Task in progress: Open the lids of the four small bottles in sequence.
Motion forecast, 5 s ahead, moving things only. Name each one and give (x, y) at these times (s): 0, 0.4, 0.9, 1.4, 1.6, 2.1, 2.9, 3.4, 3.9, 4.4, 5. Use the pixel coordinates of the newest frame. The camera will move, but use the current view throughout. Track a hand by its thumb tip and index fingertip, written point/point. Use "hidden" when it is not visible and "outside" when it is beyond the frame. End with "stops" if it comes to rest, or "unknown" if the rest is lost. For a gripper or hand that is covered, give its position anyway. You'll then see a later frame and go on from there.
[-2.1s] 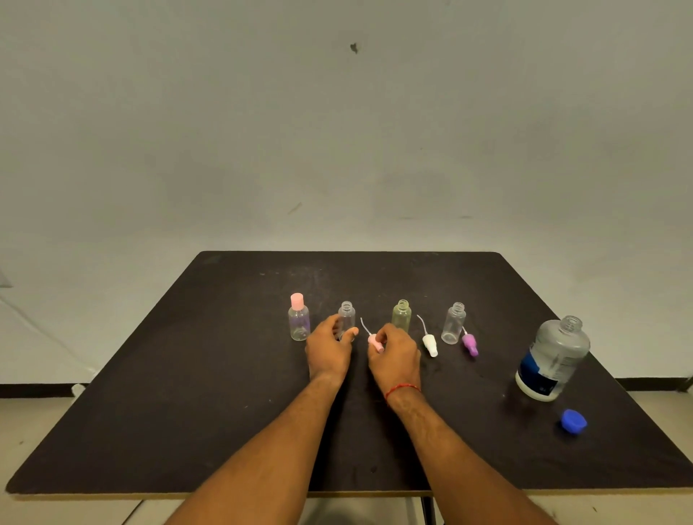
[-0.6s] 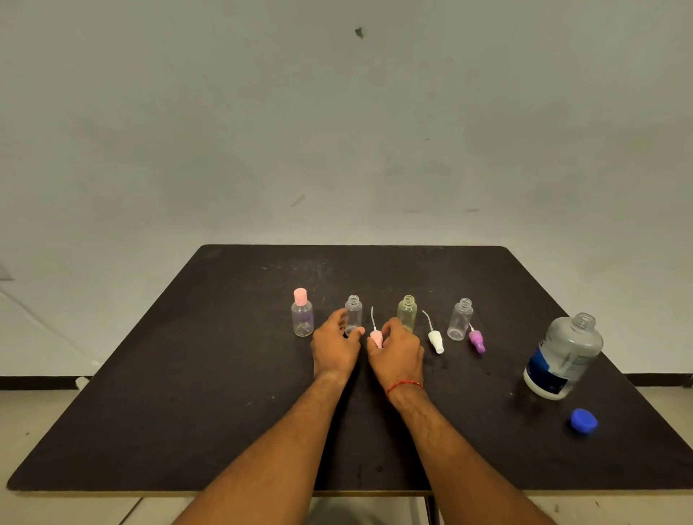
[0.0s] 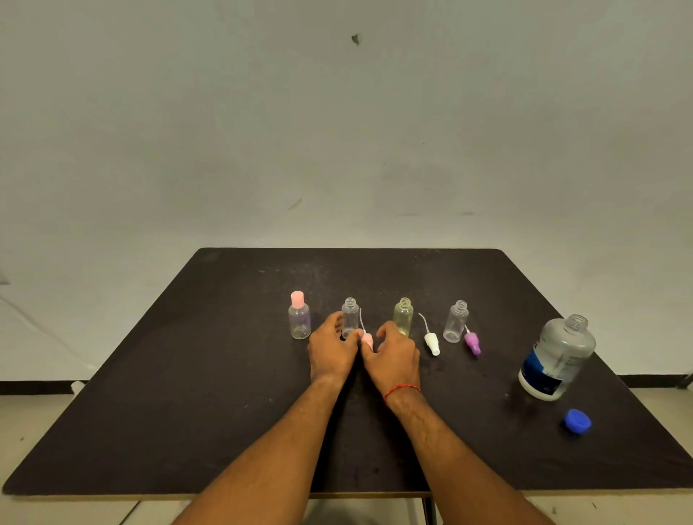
pink screw cap: (297, 298) (297, 298) (297, 298) (297, 298) (297, 298) (293, 305) stops
small bottle with purple label: (299, 322) (299, 322) (299, 322) (299, 322) (299, 322) (289, 327) stops
left hand: (358, 332)/(348, 317) (357, 331)/(345, 317) (331, 344)/(319, 332) (297, 340)/(284, 329) (302, 333)/(281, 320) (303, 332)/(288, 310) (304, 336)/(297, 319) (302, 337)/(297, 319) stops
right hand: (366, 334)/(380, 343) (362, 338)/(379, 347) (356, 353)/(369, 357) (318, 332)/(324, 326) (304, 317)/(312, 307) (289, 307)/(291, 303) (288, 321)/(290, 315) (287, 317)/(281, 300) (287, 317)/(285, 300) (286, 313)/(290, 306) (290, 313)/(289, 308)

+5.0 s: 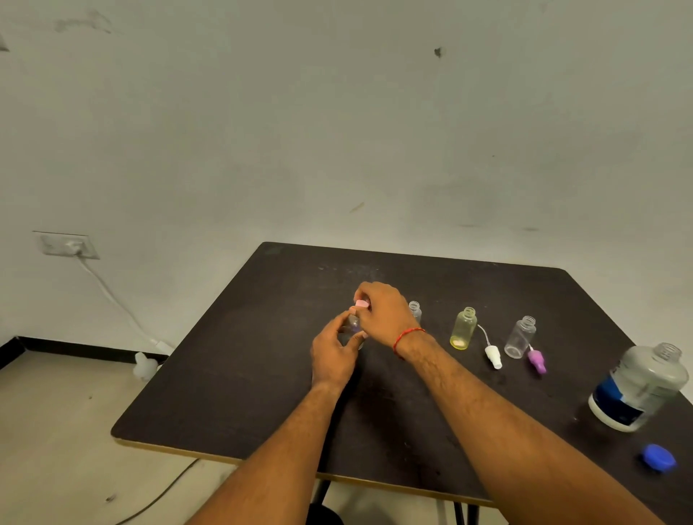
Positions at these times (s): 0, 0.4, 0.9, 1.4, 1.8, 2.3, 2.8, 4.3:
pink screw cap: (362, 304) (360, 304) (360, 305) (372, 303) (371, 332) (370, 336) (374, 333) (376, 334)
left hand: (364, 335)/(357, 312) (363, 334)/(354, 312) (363, 334)/(354, 313) (359, 330)/(349, 308) (356, 331)/(348, 309) (350, 338)/(356, 317) (352, 336)/(354, 314) (351, 328)/(340, 315)
right hand: (357, 309)/(357, 304) (349, 307)/(356, 303) (352, 315)/(347, 296) (369, 303)/(374, 299) (370, 332)/(369, 333) (374, 333)/(370, 334) (377, 330)/(377, 330) (380, 350)/(379, 339)

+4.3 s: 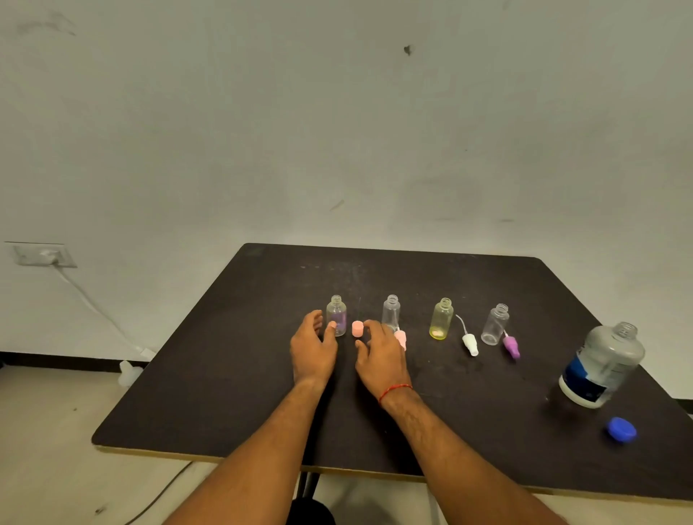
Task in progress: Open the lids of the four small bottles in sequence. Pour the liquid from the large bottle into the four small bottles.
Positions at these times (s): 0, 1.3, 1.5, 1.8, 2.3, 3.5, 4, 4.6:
small clear bottle: (495, 325) (495, 325) (495, 325) (495, 325) (495, 318) (514, 326) (516, 329) (522, 331)
large bottle with blue label: (601, 366) (601, 366) (601, 366) (601, 366) (599, 362) (575, 331) (579, 330) (587, 321)
left hand: (332, 324)/(321, 312) (487, 359)/(484, 349) (499, 351)/(484, 329) (506, 332)/(477, 307) (506, 322)/(494, 316) (530, 336)/(526, 315) (533, 339)/(530, 319) (538, 340)/(530, 313)
right hand: (361, 344)/(360, 333) (564, 368)/(580, 367) (596, 376)/(633, 374) (588, 371)/(650, 363) (573, 366)/(619, 345) (569, 358)/(584, 299) (576, 358)/(587, 300) (595, 361)/(593, 295)

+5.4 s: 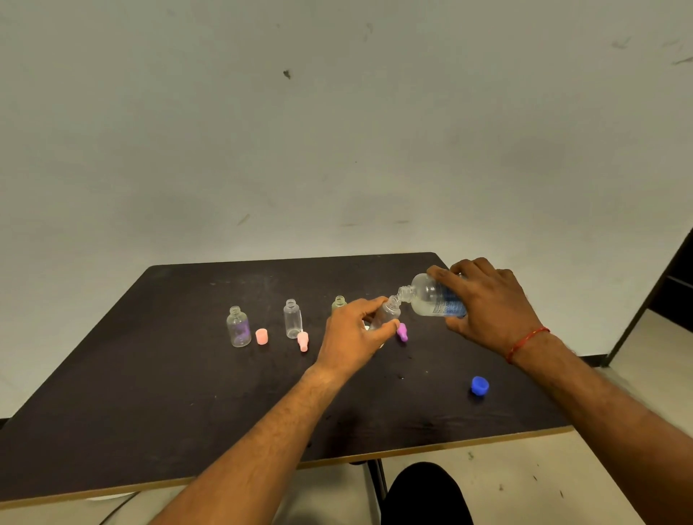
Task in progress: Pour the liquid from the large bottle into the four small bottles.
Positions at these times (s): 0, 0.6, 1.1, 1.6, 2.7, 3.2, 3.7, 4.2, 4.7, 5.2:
large bottle with blue label: (436, 296) (438, 295) (438, 295) (441, 296) (466, 326) (462, 327) (458, 327) (457, 326) (436, 324) (422, 323)
left hand: (395, 318)/(391, 298) (397, 318)/(394, 299) (398, 317)/(391, 295) (400, 319)/(396, 297) (399, 313)/(395, 298) (393, 318)/(387, 307) (392, 317)/(385, 304) (388, 316)/(371, 297) (348, 312)/(331, 304) (349, 312)/(339, 308)
right hand: (446, 326)/(436, 272) (447, 323)/(437, 270) (447, 322)/(437, 270) (451, 323)/(440, 272) (446, 337)/(468, 304) (441, 336)/(468, 308) (436, 337)/(463, 307) (436, 336)/(463, 305) (415, 336)/(440, 302) (401, 336)/(426, 301)

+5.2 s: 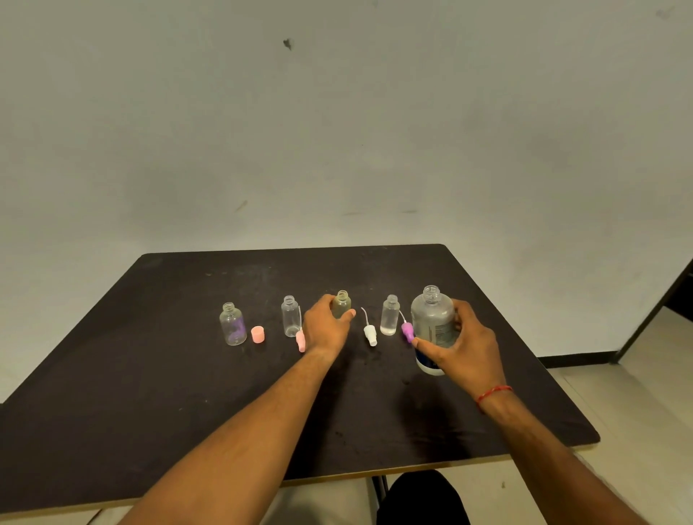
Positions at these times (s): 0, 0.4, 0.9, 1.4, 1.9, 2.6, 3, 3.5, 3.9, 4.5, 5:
small yellowish bottle: (342, 306) (350, 302) (362, 311) (362, 316) (363, 318) stops
large bottle with blue label: (434, 329) (416, 322) (418, 309) (417, 308) (422, 304) stops
left hand: (353, 310)/(342, 306) (364, 307)/(354, 294) (376, 318)/(365, 295) (377, 324)/(368, 299) (378, 325)/(369, 302) (379, 325)/(368, 300) stops
right hand: (410, 341)/(438, 303) (397, 339)/(416, 297) (406, 334)/(419, 282) (412, 329)/(417, 276) (418, 325)/(417, 269) (421, 320)/(413, 263) (423, 320)/(412, 262) stops

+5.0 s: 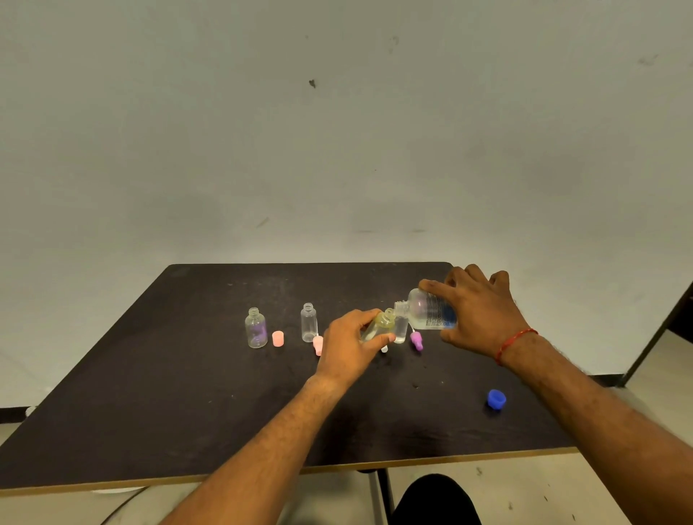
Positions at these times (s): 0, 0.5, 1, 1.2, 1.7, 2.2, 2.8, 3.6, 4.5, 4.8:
small clear bottle: (309, 323) (309, 323) (309, 323) (309, 323) (309, 323) (309, 323) (309, 323) (308, 317) (319, 317) (326, 323)
small yellowish bottle: (380, 325) (385, 322) (363, 322) (362, 320) (359, 321) stops
large bottle with blue label: (432, 310) (434, 311) (458, 334) (458, 336) (458, 338) (455, 337) (426, 336) (406, 335) (377, 314) (378, 312)
left hand: (391, 332)/(381, 308) (397, 330)/(385, 305) (374, 327)/(366, 314) (372, 325)/(363, 313) (368, 326)/(358, 314) (367, 324)/(351, 303) (330, 322)/(324, 315) (315, 318)/(308, 315) (336, 320)/(326, 301) (342, 328)/(332, 306)
right hand: (435, 326)/(422, 275) (429, 330)/(435, 282) (436, 343)/(460, 310) (436, 348)/(461, 317) (437, 349)/(462, 317) (434, 348)/(461, 316) (404, 348)/(431, 314) (387, 348)/(410, 312) (365, 338)/(374, 289) (374, 333)/(376, 283)

